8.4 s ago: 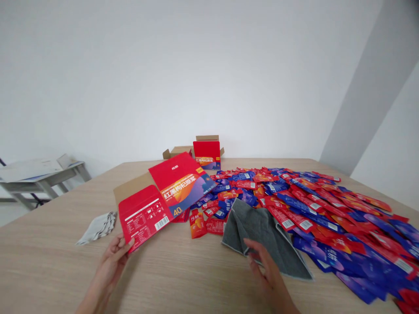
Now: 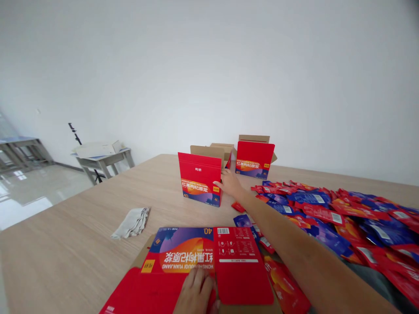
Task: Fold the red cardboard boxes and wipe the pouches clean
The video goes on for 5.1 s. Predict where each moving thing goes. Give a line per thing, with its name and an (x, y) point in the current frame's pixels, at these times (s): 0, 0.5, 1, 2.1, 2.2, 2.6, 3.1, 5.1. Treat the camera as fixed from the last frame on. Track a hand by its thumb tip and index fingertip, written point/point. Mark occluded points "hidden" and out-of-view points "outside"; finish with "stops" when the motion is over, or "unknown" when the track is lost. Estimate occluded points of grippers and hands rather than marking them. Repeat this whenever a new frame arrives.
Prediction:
red cardboard box: (196, 268) (196, 268) (186, 288) outside outside outside outside outside
left hand: (211, 300)/(214, 286) (212, 298)/(217, 294) (216, 299)/(219, 301) outside outside outside/(397, 288) (406, 263)/(367, 250) (309, 307)/(294, 255)
right hand: (215, 183)/(216, 178) (229, 195)/(228, 184) (243, 233)/(245, 226) unknown

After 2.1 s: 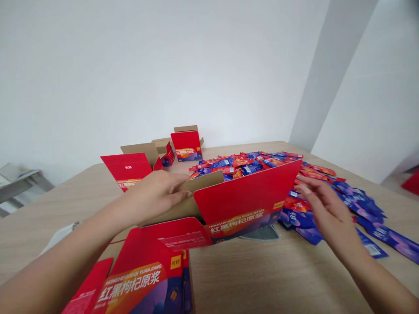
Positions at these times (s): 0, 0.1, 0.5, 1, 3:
red cardboard box: (213, 209) (219, 211) (221, 222) (220, 235) (236, 234)
left hand: (188, 193)/(183, 196) (204, 192)/(198, 197) (209, 182)/(202, 186) (204, 175)/(201, 177) (187, 217)/(188, 197)
right hand: (303, 192)/(297, 184) (310, 203)/(310, 177) (275, 249)/(273, 256) (299, 303)/(265, 260) (220, 234)/(207, 220)

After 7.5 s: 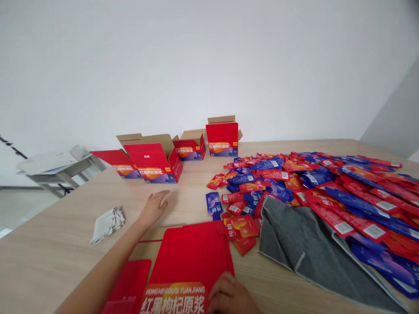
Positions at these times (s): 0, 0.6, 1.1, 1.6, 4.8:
red cardboard box: (172, 275) outside outside (294, 228) hidden
left hand: (166, 201)/(170, 194) (178, 238)/(174, 235) (166, 232)/(166, 227) (177, 200)/(184, 186) outside
right hand: (212, 312)/outside (229, 298)/(224, 268) (222, 287)/(217, 268) (408, 258)/(390, 225) outside/(397, 226)

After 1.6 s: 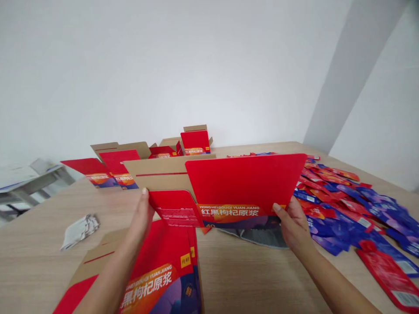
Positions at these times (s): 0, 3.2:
red cardboard box: (216, 194) (257, 247)
left hand: (143, 188)/(153, 180) (240, 210)/(241, 207)
right hand: (274, 202)/(272, 187) (289, 196)/(275, 187)

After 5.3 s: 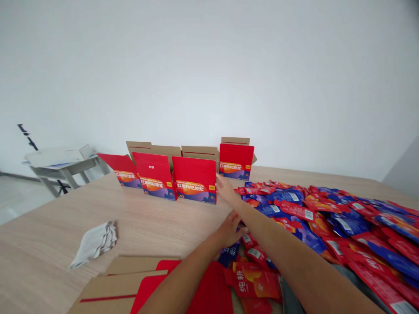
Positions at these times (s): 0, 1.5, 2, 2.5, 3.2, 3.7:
red cardboard box: (197, 177) (210, 177) stops
red cardboard box: (144, 290) (219, 231) (263, 242) (278, 294) outside (217, 313)
right hand: (218, 184)/(214, 173) outside outside unknown

